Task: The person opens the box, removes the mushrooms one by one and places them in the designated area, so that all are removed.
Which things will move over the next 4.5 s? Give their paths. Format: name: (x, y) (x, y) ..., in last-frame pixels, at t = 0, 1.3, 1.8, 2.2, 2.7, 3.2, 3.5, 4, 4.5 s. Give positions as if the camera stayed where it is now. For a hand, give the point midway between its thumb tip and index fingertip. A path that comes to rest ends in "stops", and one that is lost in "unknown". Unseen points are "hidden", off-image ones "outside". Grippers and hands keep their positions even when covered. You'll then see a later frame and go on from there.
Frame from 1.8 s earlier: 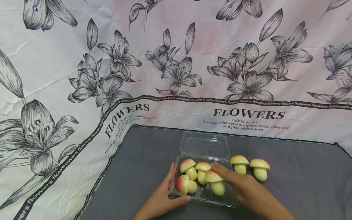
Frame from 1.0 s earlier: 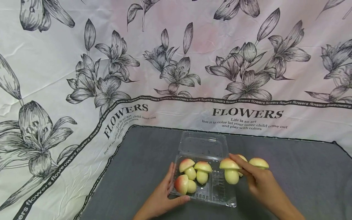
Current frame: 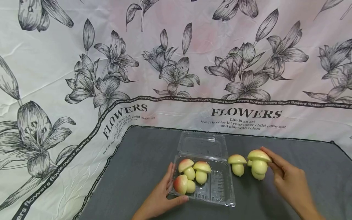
yellow mushroom with red-tinted cap: (259, 161) (283, 164) (282, 166) (279, 167) stops
right hand: (267, 154) (290, 155) (289, 157) (285, 157) (284, 158) (284, 159) (284, 159) (287, 157) (270, 153)

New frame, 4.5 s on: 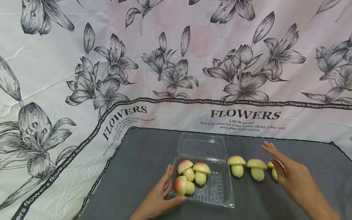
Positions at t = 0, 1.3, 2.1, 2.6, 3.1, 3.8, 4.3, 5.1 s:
yellow mushroom with red-tinted cap: (183, 186) (183, 186) (183, 186) (183, 186) (184, 187) (190, 185) (206, 172) (231, 170)
right hand: (268, 153) (195, 169) (186, 183) (185, 187) (185, 186) (191, 177) (210, 162) (236, 161)

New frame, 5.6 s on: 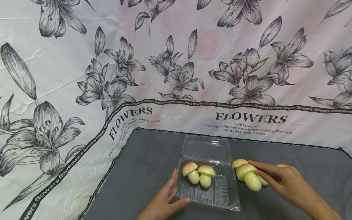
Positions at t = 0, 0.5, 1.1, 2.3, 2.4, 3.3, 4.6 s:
yellow mushroom with red-tinted cap: (249, 177) (256, 184) (251, 186) (247, 191) (247, 191) (244, 198) (244, 198)
right hand: (254, 168) (261, 174) (257, 178) (252, 183) (253, 184) (253, 190) (221, 169)

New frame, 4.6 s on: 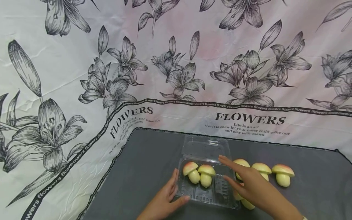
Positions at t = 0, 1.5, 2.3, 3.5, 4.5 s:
yellow mushroom with red-tinted cap: (206, 175) (208, 178) (210, 180) (223, 169) (249, 171)
right hand: (222, 168) (207, 173) (210, 171) (229, 161) (257, 164)

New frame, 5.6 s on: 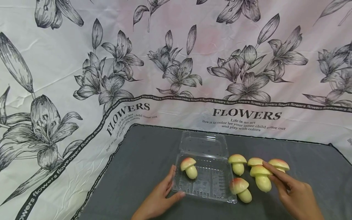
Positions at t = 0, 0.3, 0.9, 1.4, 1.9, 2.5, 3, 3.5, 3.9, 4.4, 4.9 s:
yellow mushroom with red-tinted cap: (262, 178) (264, 181) (265, 184) (264, 182) (264, 184) (265, 187) (261, 186) stops
right hand: (269, 169) (270, 171) (267, 175) (267, 177) (266, 178) (266, 182) (268, 183) (257, 177) (240, 163) (215, 155) (200, 155)

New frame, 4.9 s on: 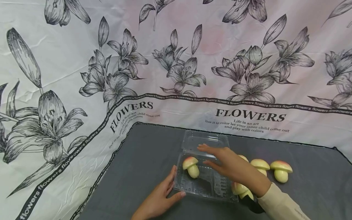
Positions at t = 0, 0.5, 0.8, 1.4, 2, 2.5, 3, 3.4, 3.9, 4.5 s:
yellow mushroom with red-tinted cap: (191, 167) (191, 167) (191, 167) (191, 167) (193, 169) (194, 171) (195, 168) (199, 163) (208, 160) (224, 158)
right hand: (202, 155) (194, 160) (191, 161) (189, 164) (192, 166) (192, 165) (194, 160) (200, 156) (211, 151) (228, 150)

